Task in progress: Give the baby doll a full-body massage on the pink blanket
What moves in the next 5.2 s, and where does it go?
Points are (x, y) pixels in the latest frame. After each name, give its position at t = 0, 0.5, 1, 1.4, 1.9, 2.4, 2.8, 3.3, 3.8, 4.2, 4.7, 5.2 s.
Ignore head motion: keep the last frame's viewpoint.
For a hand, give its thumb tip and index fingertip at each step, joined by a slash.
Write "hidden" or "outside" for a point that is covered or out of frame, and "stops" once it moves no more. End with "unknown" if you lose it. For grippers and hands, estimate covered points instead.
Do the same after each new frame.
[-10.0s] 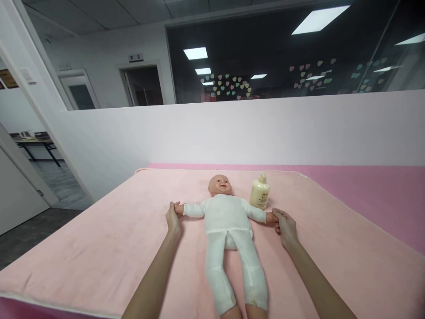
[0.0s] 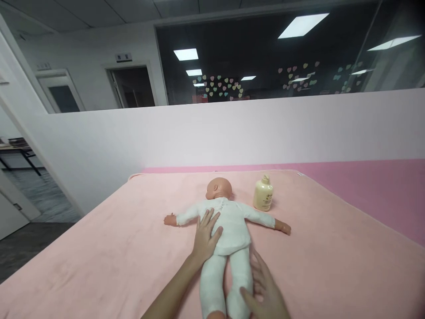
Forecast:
left hand: (222, 229)/(221, 214) (224, 229)/(226, 217) (223, 235)/(228, 234) unknown
right hand: (245, 288)/(251, 250) (239, 249)/(227, 240) (239, 242)/(229, 236) (234, 228)/(227, 223) (233, 217)/(226, 209) (233, 216)/(230, 223) (232, 205)/(226, 201) (228, 206)/(230, 207) (256, 191)/(250, 185) (279, 171)/(275, 159) (270, 175)/(271, 193) (215, 197)/(227, 188)

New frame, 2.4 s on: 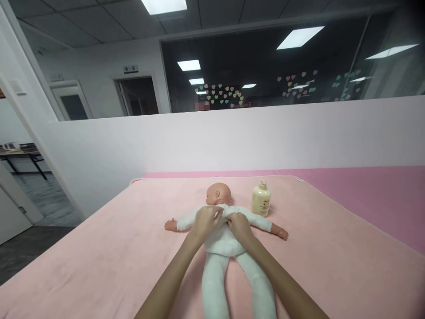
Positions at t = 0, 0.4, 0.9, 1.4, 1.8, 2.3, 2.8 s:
left hand: (219, 214)/(222, 214) (216, 216)/(219, 212) (217, 215)/(219, 213) (239, 217)/(246, 212) (251, 185)/(270, 190) (230, 223)/(221, 239) (208, 224)/(207, 240)
right hand: (231, 221)/(227, 228) (229, 210)/(223, 206) (226, 211)/(228, 212) (252, 196)/(247, 190) (274, 176)/(271, 165) (264, 181)/(266, 198) (213, 202)/(226, 193)

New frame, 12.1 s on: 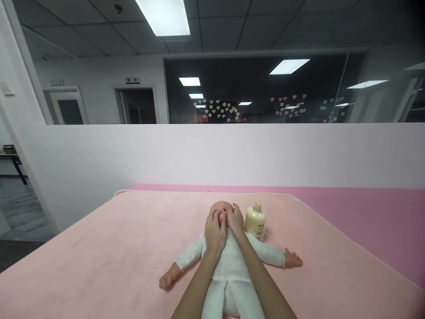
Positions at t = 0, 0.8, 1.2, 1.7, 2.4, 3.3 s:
left hand: (223, 217)/(223, 211) (217, 209)/(220, 203) (219, 209)/(220, 202) (213, 209)/(218, 203) (220, 207)/(219, 202) (219, 207)/(217, 203)

